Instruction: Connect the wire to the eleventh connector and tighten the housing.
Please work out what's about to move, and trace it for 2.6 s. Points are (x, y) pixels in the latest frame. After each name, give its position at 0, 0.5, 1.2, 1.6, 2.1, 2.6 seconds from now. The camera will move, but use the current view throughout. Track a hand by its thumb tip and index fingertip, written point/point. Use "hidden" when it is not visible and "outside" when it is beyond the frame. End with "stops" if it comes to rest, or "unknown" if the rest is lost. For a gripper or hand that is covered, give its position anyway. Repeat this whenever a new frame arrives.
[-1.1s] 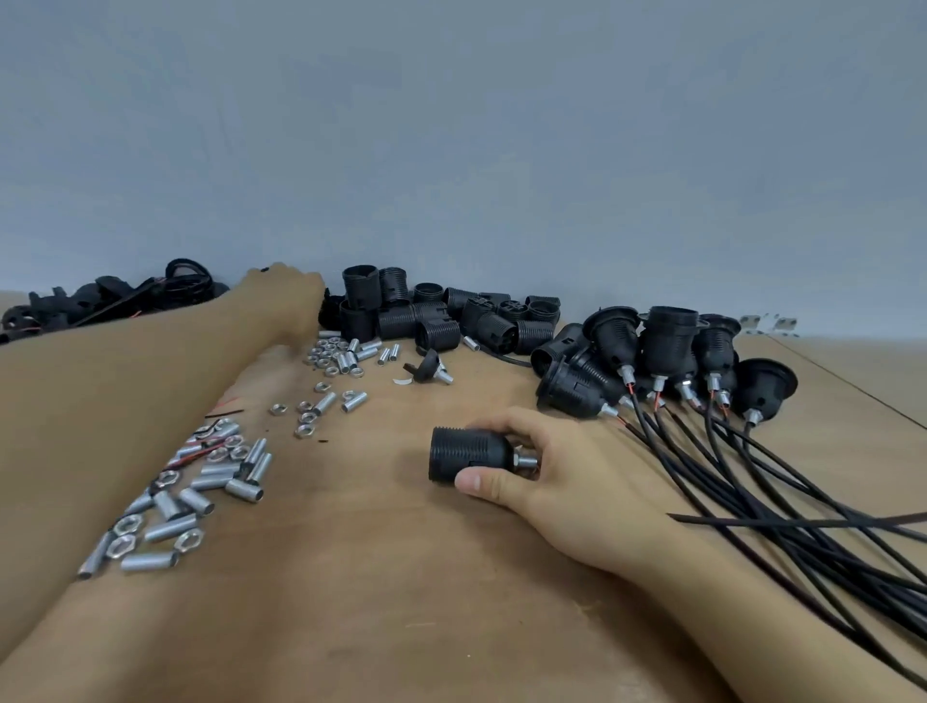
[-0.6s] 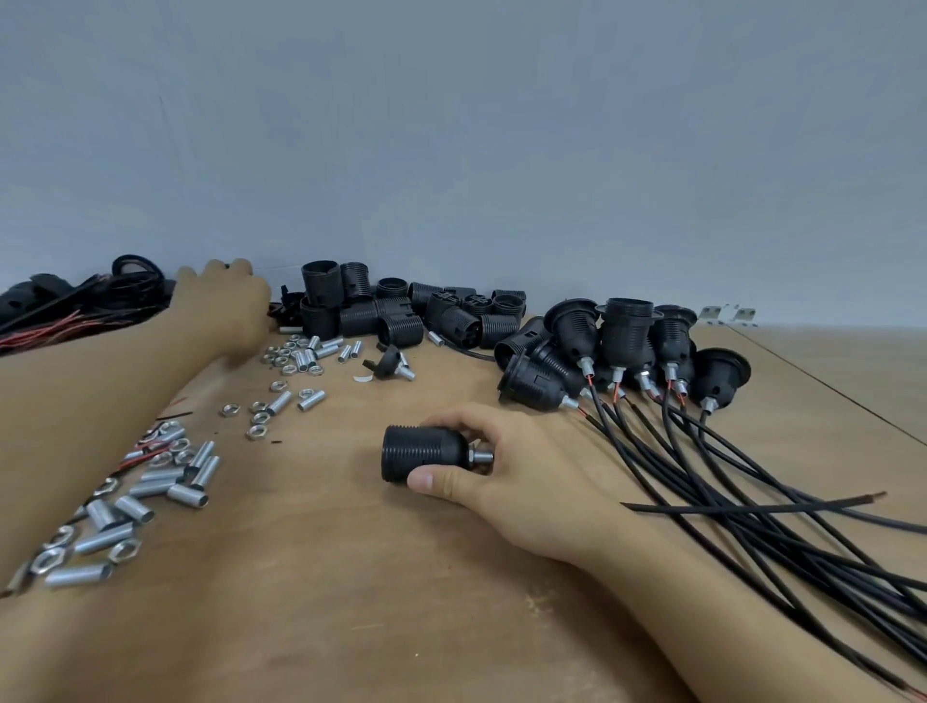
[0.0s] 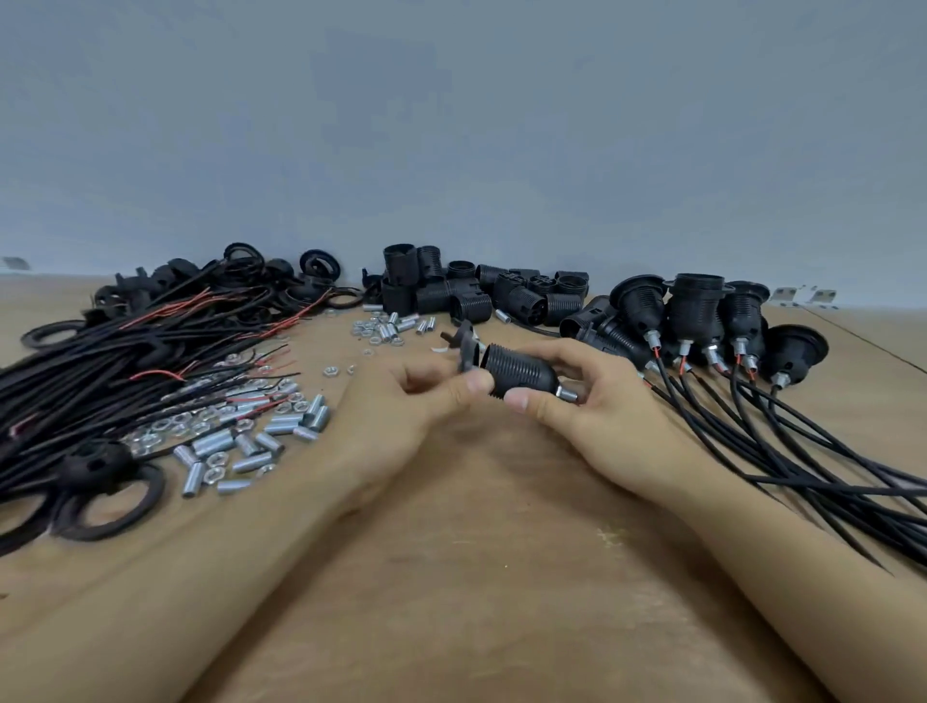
black threaded lamp socket with wire: (517, 373) (518, 388) (517, 385) (523, 383) (528, 381) (796, 312)
black plastic socket ring: (468, 348) (474, 394) (480, 381) (490, 377) (496, 376) (806, 291)
left hand: (495, 381)/(486, 392) (491, 377)/(498, 366) (454, 345)/(484, 345) (400, 303)/(458, 319) (457, 346)/(491, 335) (454, 345)/(490, 354)
right hand: (505, 399)/(505, 361) (516, 416)/(511, 367) (510, 389)/(506, 377) (517, 388)/(511, 366) (516, 387)/(512, 362) (775, 356)/(768, 337)

